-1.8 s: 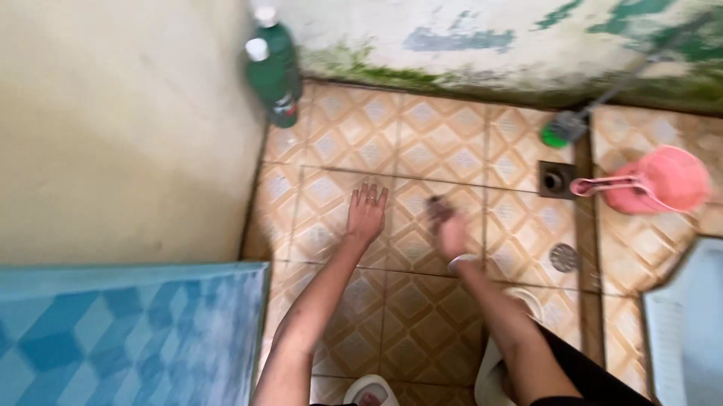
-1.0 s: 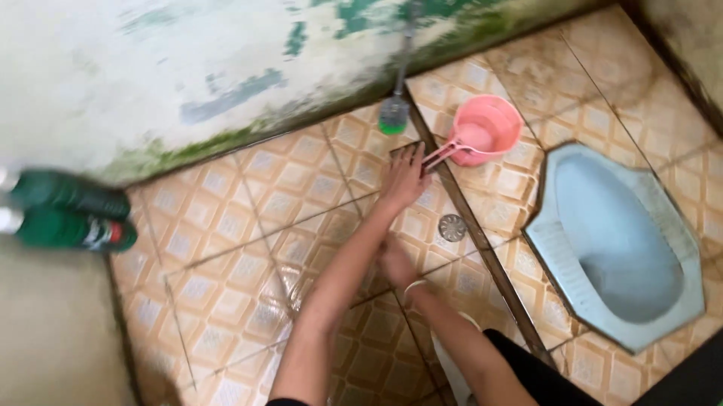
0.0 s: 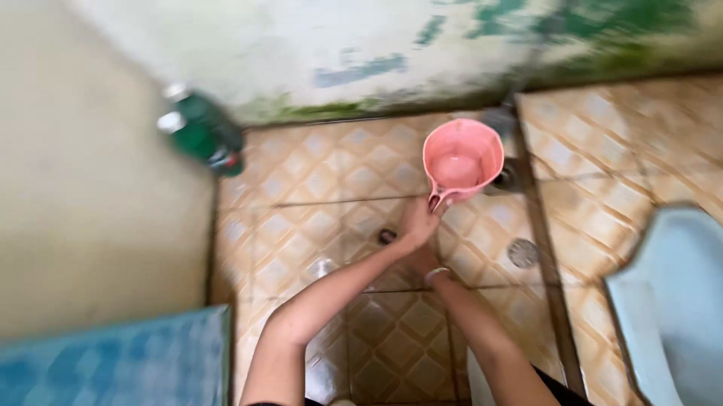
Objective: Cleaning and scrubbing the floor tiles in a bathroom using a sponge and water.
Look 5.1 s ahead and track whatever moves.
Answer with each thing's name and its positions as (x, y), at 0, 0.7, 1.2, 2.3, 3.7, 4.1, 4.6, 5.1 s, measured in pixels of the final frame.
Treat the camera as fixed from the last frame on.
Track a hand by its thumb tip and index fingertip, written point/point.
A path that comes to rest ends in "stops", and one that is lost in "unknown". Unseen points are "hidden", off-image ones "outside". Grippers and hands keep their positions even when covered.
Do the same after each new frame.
pink plastic water dipper: (462, 158) (267, 183) (279, 180) (128, 279) (154, 369) (149, 382) (159, 378) (147, 387)
small dark scrubbing sponge: (389, 237) (391, 227) (395, 223) (266, 223) (172, 232) (167, 244) (169, 270) (185, 309)
left hand: (450, 201)/(433, 209) (265, 197)/(270, 214) (289, 204)/(287, 212) (163, 315)/(171, 330) outside outside outside outside
right hand: (392, 240)/(392, 222) (393, 239)/(385, 219) (399, 235)/(389, 217) (269, 230)/(275, 217) (165, 244)/(185, 235) (179, 259)/(168, 247) (174, 282)/(172, 264) (194, 292)/(172, 298)

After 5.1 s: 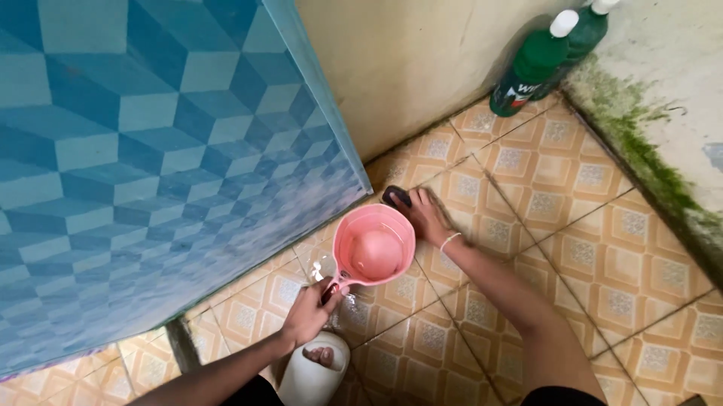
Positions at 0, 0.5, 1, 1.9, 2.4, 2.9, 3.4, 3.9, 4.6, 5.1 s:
pink plastic water dipper: (374, 245) (390, 225) (413, 189) (453, 196) (462, 209) (462, 218) (481, 232) (528, 276) (550, 298) (573, 310)
small dark scrubbing sponge: (396, 197) (440, 206) (456, 215) (486, 233) (514, 256) (511, 285) (521, 326) (532, 369) outside outside
left hand: (344, 289)/(338, 289) (362, 275)/(354, 275) (378, 245)/(364, 250) (414, 240)/(398, 241) (426, 246)/(407, 249) (427, 250)/(416, 247) (440, 259)/(430, 258) (480, 295)/(465, 292) (501, 313)/(485, 311) (520, 324)/(506, 318)
right hand: (414, 196)/(400, 181) (435, 207)/(438, 194) (395, 237)/(396, 219) (473, 241)/(484, 254) (507, 266)/(516, 248) (498, 298)/(506, 279) (512, 331)/(524, 326) (522, 379)/(534, 381) outside outside

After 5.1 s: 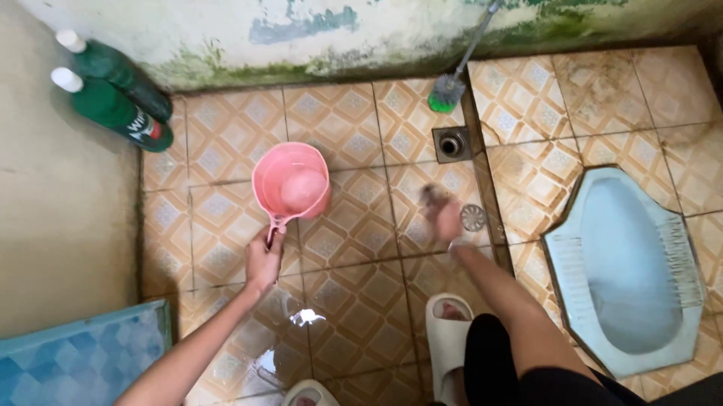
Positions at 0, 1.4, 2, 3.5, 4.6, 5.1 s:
pink plastic water dipper: (291, 182) (290, 185) (259, 190) (123, 244) (169, 217) (181, 232)
small dark scrubbing sponge: (432, 196) (459, 171) (343, 212) (223, 272) (248, 225) (272, 259)
left hand: (282, 228)/(281, 233) (281, 228)/(283, 243) (252, 236)/(256, 250) (142, 297)/(154, 301) (179, 261)/(187, 261) (186, 281)/(194, 285)
right hand: (419, 218)/(421, 209) (451, 176)/(462, 160) (339, 214)/(351, 212) (218, 280)/(220, 277) (243, 238)/(249, 225) (266, 257)/(279, 255)

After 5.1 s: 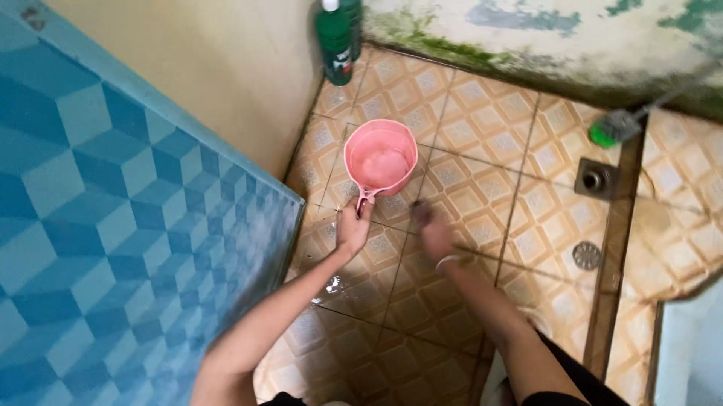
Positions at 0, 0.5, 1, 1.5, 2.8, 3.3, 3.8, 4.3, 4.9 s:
pink plastic water dipper: (381, 157) (422, 195) (467, 182) (489, 210) (451, 198) (430, 189) (421, 191) (410, 204) (435, 223)
small dark scrubbing sponge: (421, 212) (449, 254) (429, 272) (473, 282) (459, 241) (451, 234) (442, 233) (481, 249) (517, 284)
left hand: (372, 198)/(368, 205) (403, 237)/(396, 240) (447, 216)/(435, 223) (463, 237)/(456, 237) (430, 230)/(418, 235) (410, 223)/(400, 229) (395, 223)/(386, 224) (378, 237)/(371, 232) (397, 252)/(397, 240)
right hand: (420, 208)/(425, 212) (447, 256)/(447, 254) (425, 284)/(432, 268) (464, 294)/(471, 282) (461, 244)/(462, 249) (446, 248)/(451, 229) (443, 236)/(449, 237) (472, 257)/(482, 242) (509, 295)/(525, 277)

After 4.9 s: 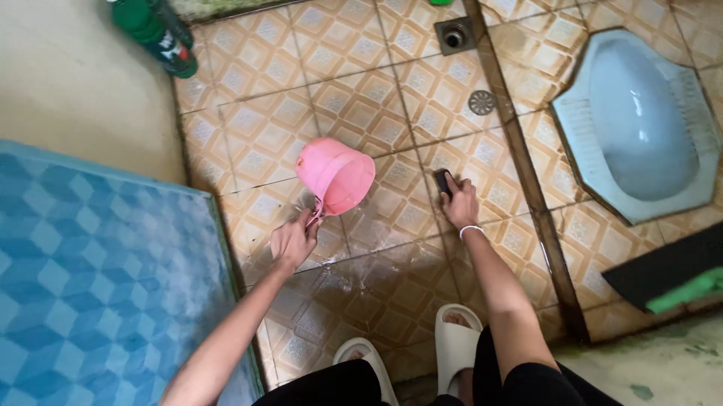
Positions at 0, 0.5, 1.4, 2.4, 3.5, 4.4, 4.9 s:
pink plastic water dipper: (336, 176) (373, 171) (447, 127) (491, 124) (473, 134) (472, 132) (464, 131)
small dark scrubbing sponge: (445, 182) (385, 220) (529, 181) (562, 206) (563, 228) (559, 209) (546, 182)
left hand: (317, 225)/(312, 213) (361, 208)/(358, 220) (426, 180)/(419, 190) (470, 176)/(461, 180) (455, 188)/(448, 190) (453, 184)/(446, 189) (447, 183)/(442, 187)
right hand: (444, 195)/(448, 171) (393, 231)/(385, 210) (517, 192)/(526, 182) (554, 202)/(553, 210) (553, 236)/(566, 223) (543, 218)/(559, 202) (535, 194)/(550, 178)

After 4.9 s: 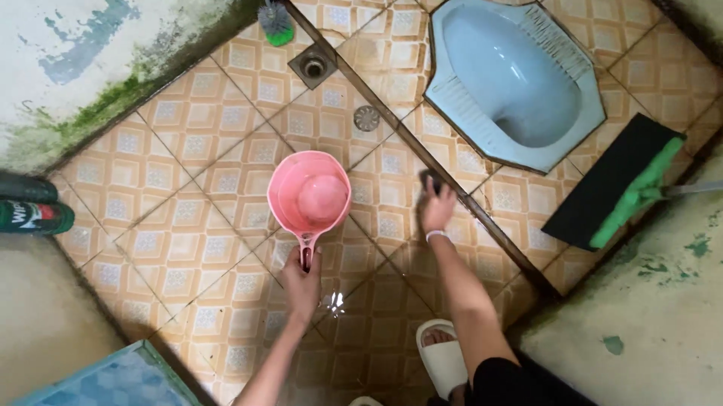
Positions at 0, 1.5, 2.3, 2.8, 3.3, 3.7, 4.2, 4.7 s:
pink plastic water dipper: (310, 193) (240, 218) (218, 229) (210, 232) (204, 242) (199, 240) (206, 250) (186, 250)
small dark scrubbing sponge: (429, 182) (352, 162) (324, 148) (335, 127) (331, 122) (331, 103) (311, 99) (295, 195)
round metal drain cover: (366, 118) (366, 118) (366, 118) (318, 116) (287, 138) stops
left hand: (317, 251)/(316, 254) (257, 275)/(259, 278) (237, 285)/(240, 291) (228, 290)/(228, 290) (223, 303)/(224, 301) (220, 302)/(223, 305) (224, 310)/(222, 310) (211, 305)/(215, 305)
right hand: (427, 197)/(430, 177) (353, 170)/(353, 158) (332, 164)/(328, 146) (336, 138)/(339, 117) (327, 139)/(324, 116) (323, 124)/(324, 107) (317, 111)/(317, 100) (297, 187)/(304, 183)

